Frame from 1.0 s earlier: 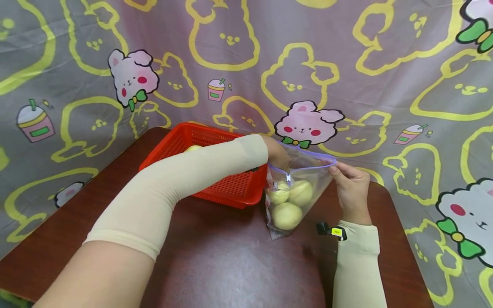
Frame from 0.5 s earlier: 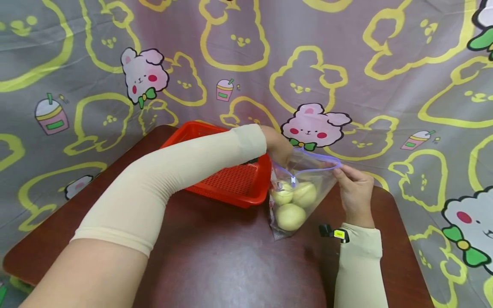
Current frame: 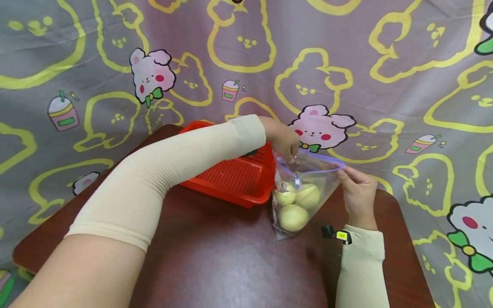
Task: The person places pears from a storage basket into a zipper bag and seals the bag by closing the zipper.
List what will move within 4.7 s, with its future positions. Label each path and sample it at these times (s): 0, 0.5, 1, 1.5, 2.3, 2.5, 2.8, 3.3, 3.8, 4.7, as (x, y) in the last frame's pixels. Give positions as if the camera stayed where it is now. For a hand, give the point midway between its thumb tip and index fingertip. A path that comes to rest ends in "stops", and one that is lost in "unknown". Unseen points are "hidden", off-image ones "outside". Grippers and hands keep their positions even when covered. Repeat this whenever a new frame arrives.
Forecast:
left hand: (290, 164) (285, 159) (267, 153) (250, 152) (227, 146) (223, 145) (218, 146) (215, 147) stops

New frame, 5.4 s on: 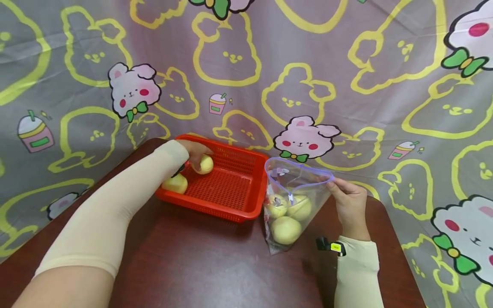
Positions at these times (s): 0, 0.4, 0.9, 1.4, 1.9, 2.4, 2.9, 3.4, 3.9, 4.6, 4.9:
yellow pear: (203, 164) (209, 165) (211, 165) (211, 167) (212, 168) (213, 165) (216, 159) (215, 153) (214, 150) (218, 148) (219, 146)
left hand: (206, 162) (212, 161) (216, 159) (217, 165) (218, 167) (219, 164) (221, 160) (221, 153) (222, 150) (227, 148) (226, 147)

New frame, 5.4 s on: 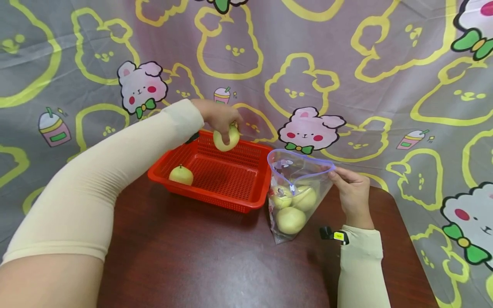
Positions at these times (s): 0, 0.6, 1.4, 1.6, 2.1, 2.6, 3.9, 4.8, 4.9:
yellow pear: (226, 138) (237, 136) (246, 142) (249, 142) (258, 146) (267, 146) (286, 160) (290, 175) (291, 176)
left hand: (234, 139) (244, 138) (255, 145) (258, 145) (266, 147) (273, 148) (292, 163) (296, 181) (296, 183)

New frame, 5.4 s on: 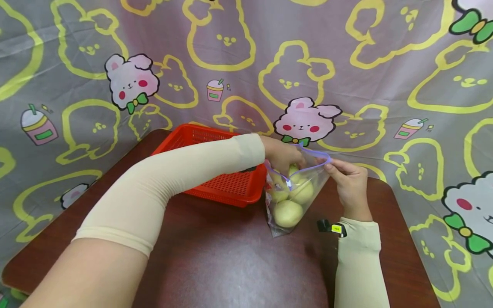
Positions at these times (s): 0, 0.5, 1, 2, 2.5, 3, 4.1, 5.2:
yellow pear: (288, 176) (290, 182) (291, 189) (298, 192) stops
left hand: (295, 178) (300, 178) (297, 183) (298, 181) (286, 173) (281, 158) (248, 144) (211, 148)

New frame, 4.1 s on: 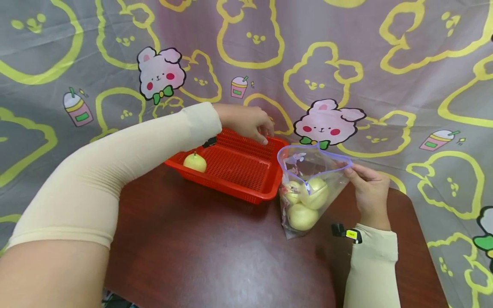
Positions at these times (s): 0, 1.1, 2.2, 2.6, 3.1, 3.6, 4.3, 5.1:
left hand: (270, 142) (232, 142) (208, 149) (207, 151) (204, 155) (204, 158) (208, 158) (203, 167)

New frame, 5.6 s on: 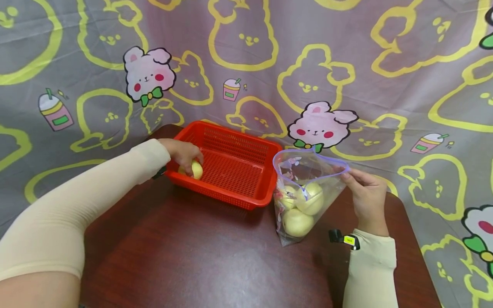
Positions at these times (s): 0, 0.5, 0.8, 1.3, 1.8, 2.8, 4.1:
yellow pear: (192, 170) (191, 167) (191, 166) (192, 159) (192, 155) (199, 145) (225, 133)
left hand: (196, 172) (197, 169) (198, 166) (200, 160) (201, 155) (207, 145) (234, 134)

